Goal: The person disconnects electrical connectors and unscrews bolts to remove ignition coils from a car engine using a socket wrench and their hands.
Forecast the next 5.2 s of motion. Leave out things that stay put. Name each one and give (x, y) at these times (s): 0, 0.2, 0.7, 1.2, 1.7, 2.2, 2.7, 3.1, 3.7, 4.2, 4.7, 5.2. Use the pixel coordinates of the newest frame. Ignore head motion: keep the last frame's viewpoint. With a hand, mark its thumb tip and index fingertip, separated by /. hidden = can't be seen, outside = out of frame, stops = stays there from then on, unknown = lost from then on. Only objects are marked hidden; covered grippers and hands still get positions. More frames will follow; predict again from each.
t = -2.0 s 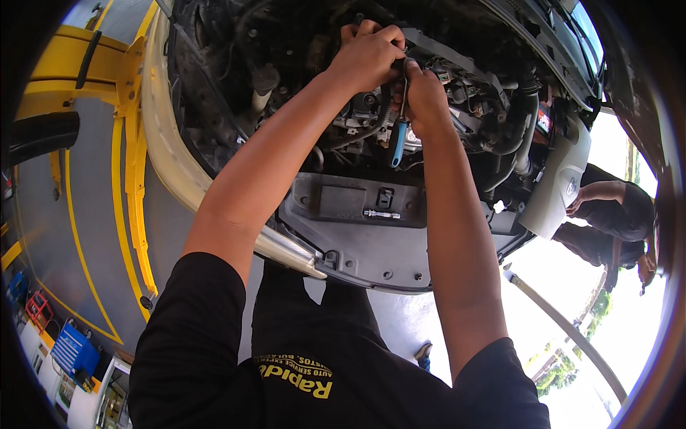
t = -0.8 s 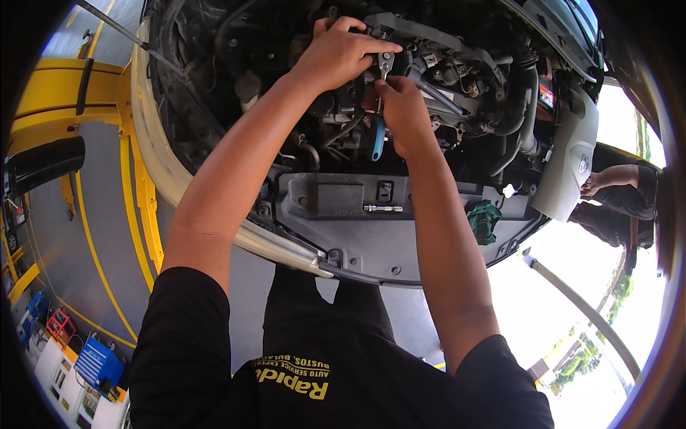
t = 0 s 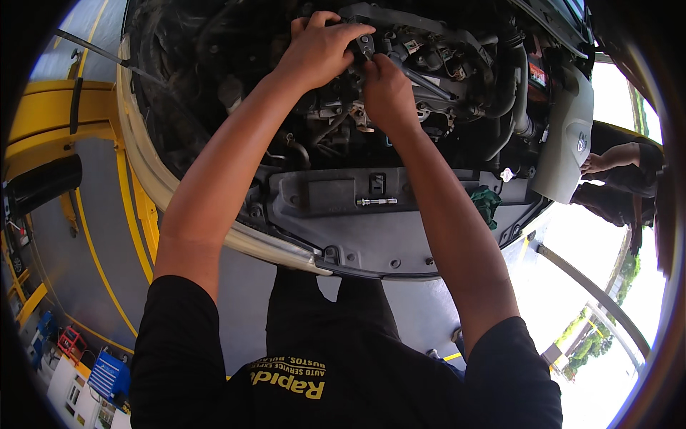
ratchet wrench with blue handle: (374, 77) (375, 83) (377, 100) (373, 90) (378, 90) (384, 87) (397, 74) (354, 96) (361, 94) (411, 49) (402, 43) (397, 54)
left hand: (346, 52)/(372, 34) (349, 56)/(383, 41) (371, 78)/(367, 58) (367, 81)/(369, 56) (372, 77)/(375, 56) (360, 53)/(380, 44) (358, 50)/(379, 35) (353, 46)/(379, 34) (354, 47)/(370, 32) (359, 46)/(365, 34) (361, 51)/(358, 41) (360, 49)/(360, 38)
right hand: (371, 64)/(371, 68) (365, 65)/(368, 66) (369, 88)/(361, 105) (362, 104)/(373, 100) (372, 102)/(380, 97) (376, 100)/(385, 93) (405, 96)/(407, 78) (355, 107)/(364, 86) (365, 95)/(370, 76) (411, 64)/(400, 45) (415, 52)/(396, 35) (394, 61)/(389, 44)

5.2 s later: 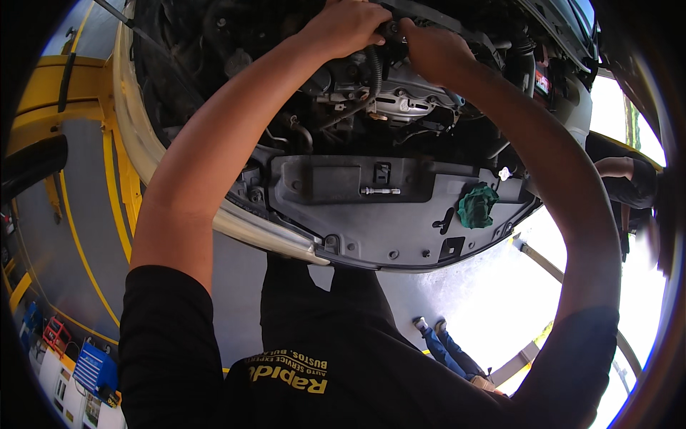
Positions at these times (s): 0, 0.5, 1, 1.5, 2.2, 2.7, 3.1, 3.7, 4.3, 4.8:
ratchet wrench with blue handle: (416, 45) (420, 75) (419, 7) (415, 4) (434, 58) (420, 63) (419, 53) (416, 37) (422, 28) (424, 151)
left hand: (380, 36)/(381, 25) (379, 35)/(386, 20) (369, 35)/(380, 21) (369, 33)/(384, 17) (370, 37)/(380, 26) (366, 38)/(377, 27) (368, 34)/(380, 26) (370, 34)/(379, 24) (390, 36)/(388, 20) (386, 36)/(380, 25)
right hand: (411, 52)/(408, 35) (403, 51)/(400, 38) (414, 23)/(393, 14) (412, 29)/(402, 17) (405, 42)/(398, 31) (400, 45)/(395, 33) (406, 35)/(401, 29) (400, 31)/(401, 25) (404, 36)/(407, 30) (411, 6)/(409, 19)

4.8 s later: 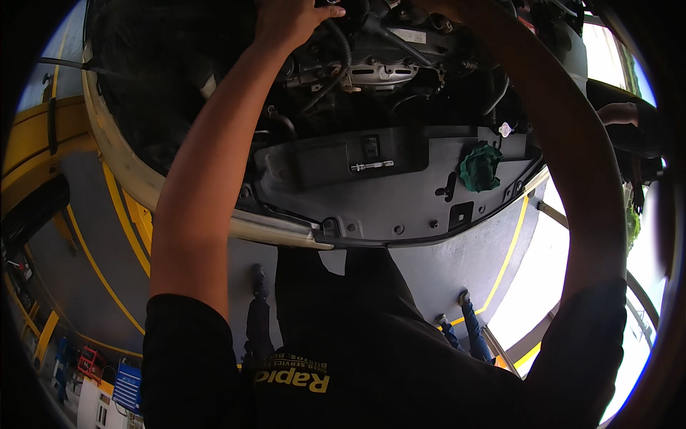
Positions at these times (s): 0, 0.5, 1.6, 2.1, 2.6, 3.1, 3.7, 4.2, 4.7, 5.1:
ratchet wrench with blue handle: (400, 112) (412, 203) (396, 209) stops
metal socket extension bar: hidden hidden hidden hidden (330, 7) (315, 6) (313, 7) (312, 7) (316, 6) (320, 6)
left hand: (334, 11)/(325, 2) (325, 13)/(324, 8) (313, 17)/outside (309, 19)/outside (305, 19)/outside (304, 20)/outside (300, 22)/outside (301, 26)/outside stops
right hand: outside (384, 213)/(388, 204) (325, 11)/(332, 5) (324, 13)/(319, 1) (328, 16)/(319, 4) (326, 15)/(316, 2) (319, 12)/outside (313, 14)/(321, 1) (323, 7)/outside (327, 14)/(326, 2)

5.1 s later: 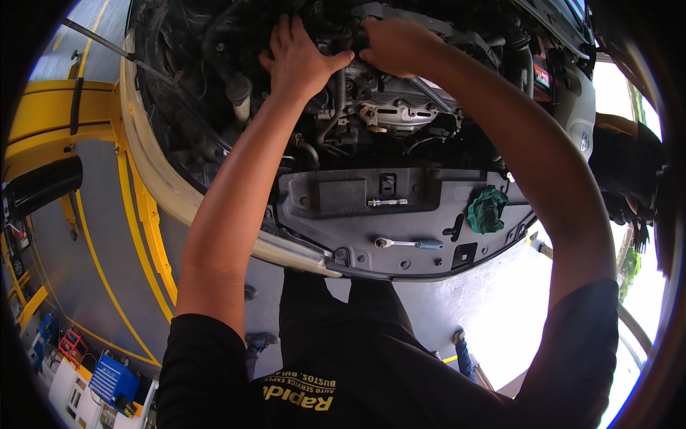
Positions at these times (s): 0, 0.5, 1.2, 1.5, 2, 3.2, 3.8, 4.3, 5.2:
right hand: (370, 50)/(370, 37) (370, 49)/(367, 38) (365, 52)/(366, 43) (369, 50)/(369, 34) (366, 39)/(361, 26) (368, 57)/(368, 51) (375, 54)/(368, 47) (371, 54)/(369, 51) (365, 56)/(364, 42)

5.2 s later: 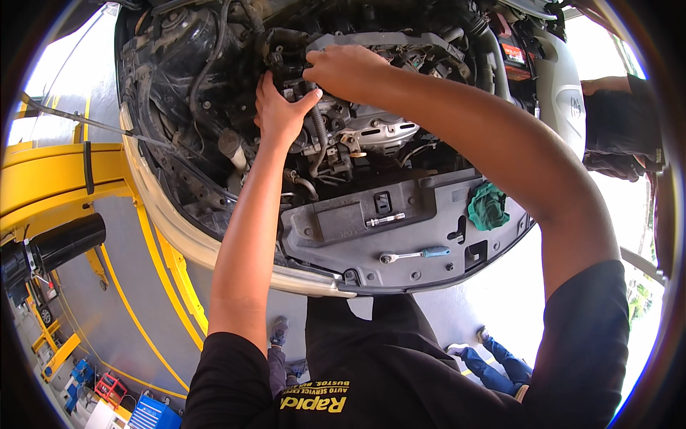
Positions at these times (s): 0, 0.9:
right hand: (328, 88)/(324, 75) (328, 85)/(310, 66)

